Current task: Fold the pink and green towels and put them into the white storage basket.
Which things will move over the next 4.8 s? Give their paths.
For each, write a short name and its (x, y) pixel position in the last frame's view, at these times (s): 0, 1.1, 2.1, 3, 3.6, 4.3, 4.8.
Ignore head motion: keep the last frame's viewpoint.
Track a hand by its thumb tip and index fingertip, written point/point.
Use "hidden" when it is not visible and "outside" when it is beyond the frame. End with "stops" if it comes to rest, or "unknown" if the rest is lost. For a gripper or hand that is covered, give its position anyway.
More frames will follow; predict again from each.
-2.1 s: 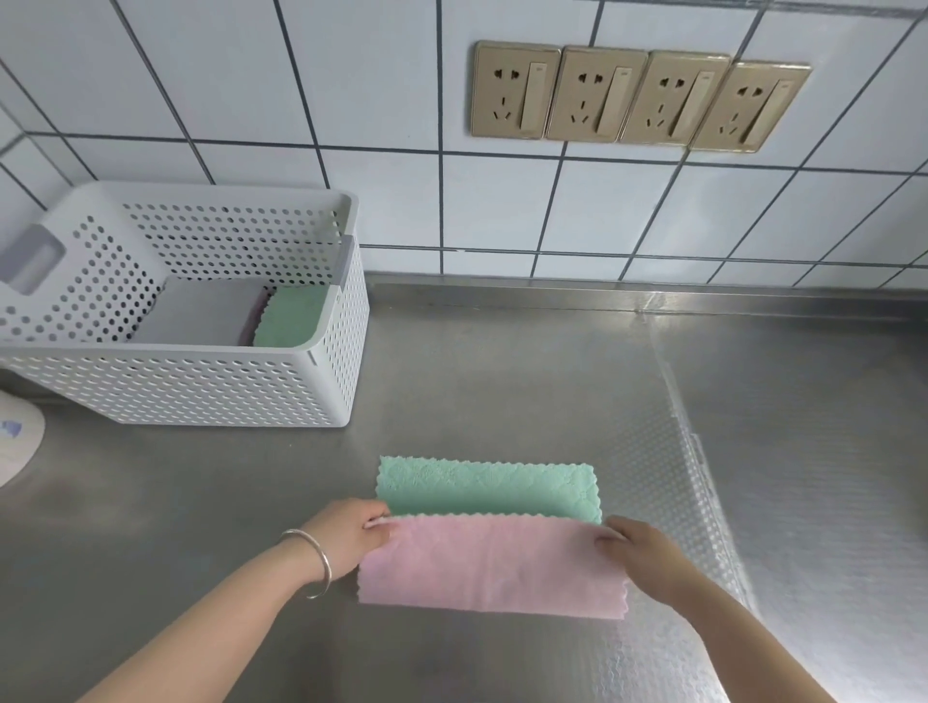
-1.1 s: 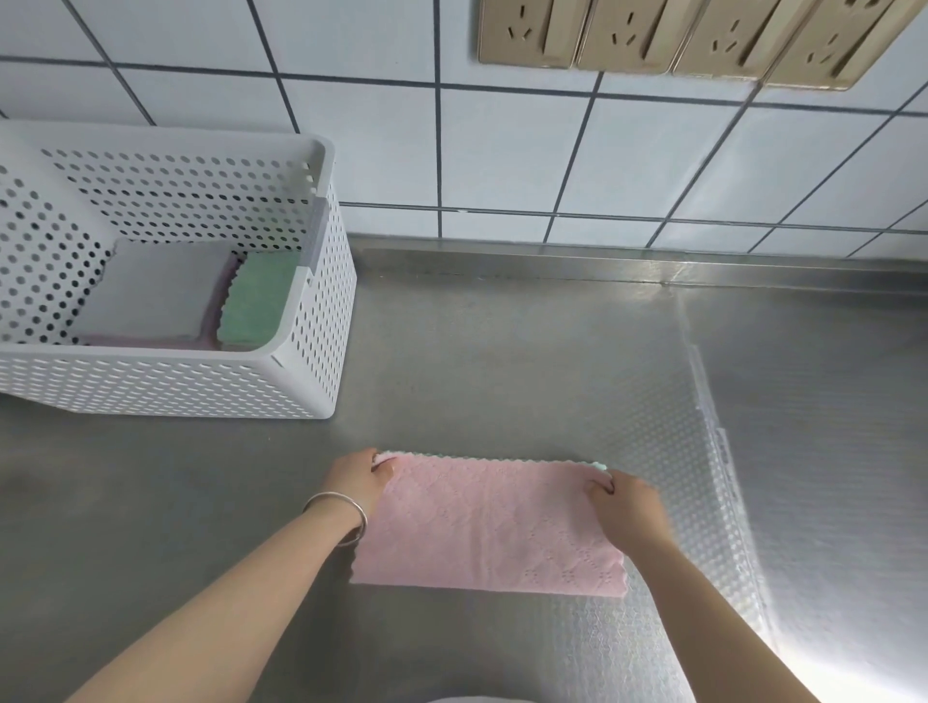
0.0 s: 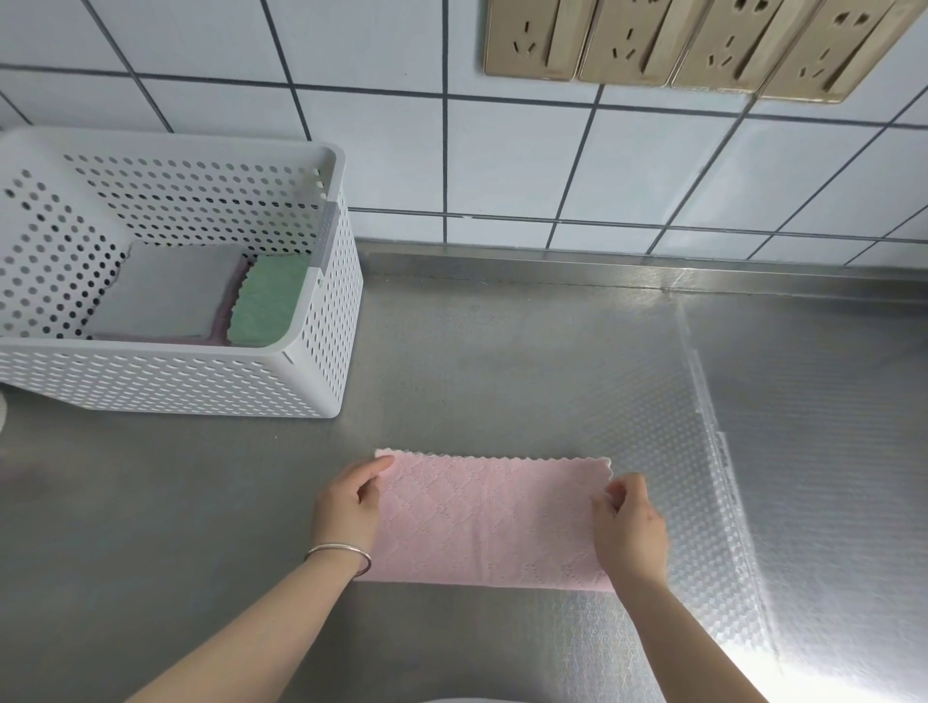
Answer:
pink towel with green underside: (490, 520) (491, 521) (491, 521) (444, 518) (428, 517) stops
left hand: (369, 484)/(394, 464) (432, 507)/(433, 452) (451, 525)/(428, 463) (505, 470)/(504, 458) (376, 478)/(382, 491) (363, 481)/(366, 479) (403, 511)/(398, 462)
right hand: (606, 497)/(607, 496) (560, 519)/(559, 483) (579, 529)/(603, 480) (511, 527)/(506, 523) (465, 604)/(445, 505) (452, 614)/(441, 499) (442, 509)/(459, 481)

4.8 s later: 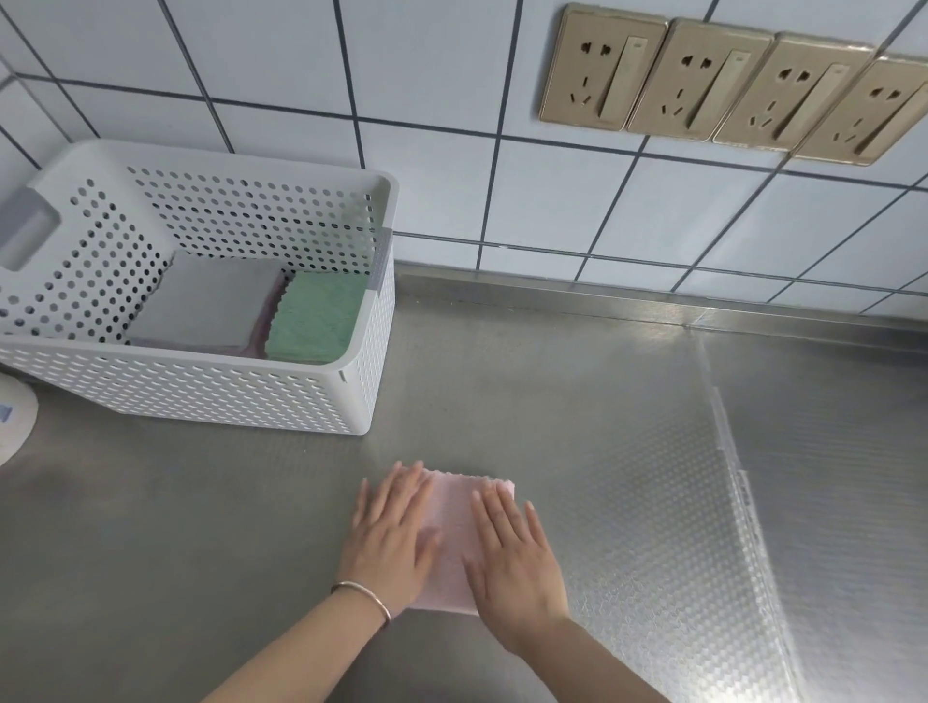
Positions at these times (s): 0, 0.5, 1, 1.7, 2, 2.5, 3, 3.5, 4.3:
pink towel with green underside: (454, 542) (454, 542) (454, 541) (456, 568) (370, 523) (143, 202) (206, 290) (211, 298) (191, 284)
left hand: (429, 535)/(424, 484) (451, 543)/(437, 483) (399, 531)/(388, 500) (415, 521)/(431, 534) (272, 477)/(266, 539) (61, 177)/(44, 193) (149, 254)/(158, 274) (166, 261)/(182, 251) (257, 301)/(270, 269)
right hand: (472, 535)/(485, 507) (469, 527)/(488, 487) (517, 539)/(542, 514) (513, 540)/(489, 549) (457, 484)/(427, 487) (227, 211)/(215, 222) (258, 300)/(271, 304) (262, 296)/(268, 304) (311, 268)/(314, 277)

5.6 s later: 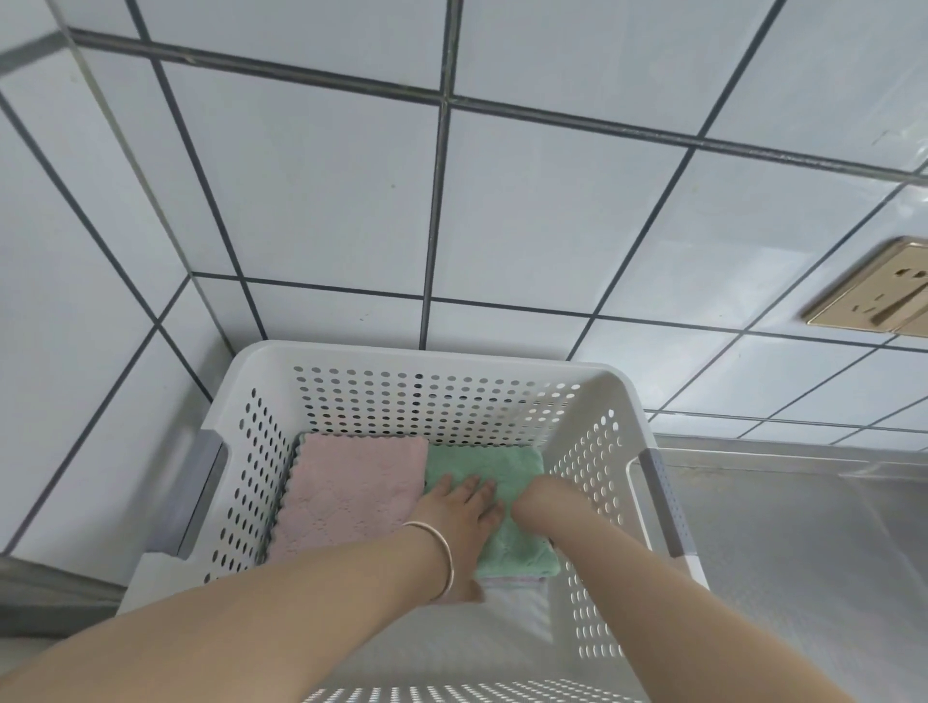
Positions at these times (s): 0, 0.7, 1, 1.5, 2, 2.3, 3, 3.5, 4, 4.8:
pink towel with green underside: (352, 494) (352, 494) (352, 494) (352, 494) (353, 511) (379, 574) outside hidden hidden hidden
white perforated storage basket: (428, 533) (428, 533) (428, 533) (430, 566) (432, 585) outside outside hidden hidden hidden
folded green towel: (492, 509) (487, 513) (487, 513) (487, 513) (491, 518) (538, 595) outside hidden hidden hidden
left hand: (478, 571)/(500, 487) (417, 537)/(396, 456) (398, 485)/(387, 454) (244, 498)/(207, 424) (186, 515)/(188, 465) (205, 579)/(219, 585) outside unknown
right hand: (530, 507)/(533, 505) (449, 556)/(449, 460) (451, 515)/(455, 465) (634, 482)/(656, 432) (660, 492)/(644, 491) (753, 594)/(725, 591) outside unknown

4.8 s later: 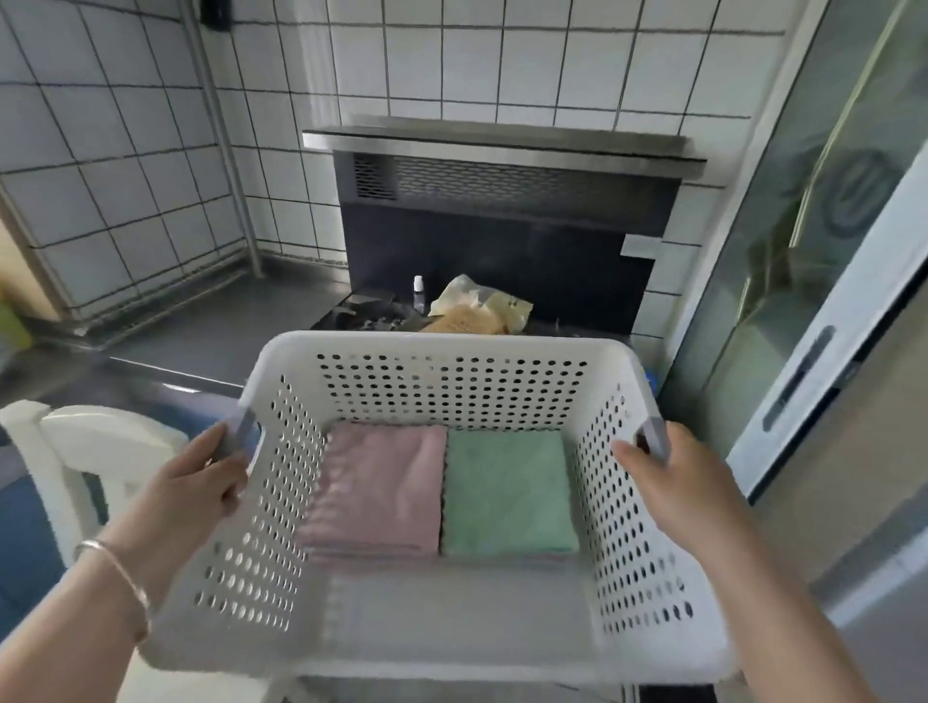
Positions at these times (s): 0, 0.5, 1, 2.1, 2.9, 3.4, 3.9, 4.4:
pink towel with green underside: (377, 488) (318, 266) (241, 238) (188, 310) (189, 288) stops
white perforated storage basket: (444, 510) (360, 274) (276, 230) (215, 288) (215, 263) (213, 257) stops
folded green towel: (508, 491) (401, 268) (302, 226) (227, 280) (222, 255) (220, 247) (216, 246) (214, 239)
left hand: (245, 460)/(262, 450) (221, 250)/(234, 230) (169, 223)/(176, 219) (136, 293)/(134, 297) (144, 282)/(137, 288) (146, 275)/(140, 282) stops
right hand: (614, 437)/(641, 446) (478, 230)/(476, 236) (348, 186)/(348, 193) (269, 244)/(262, 247) (247, 284)/(232, 264) (252, 282)/(230, 244) (254, 291)/(232, 255) (249, 271)/(227, 234)

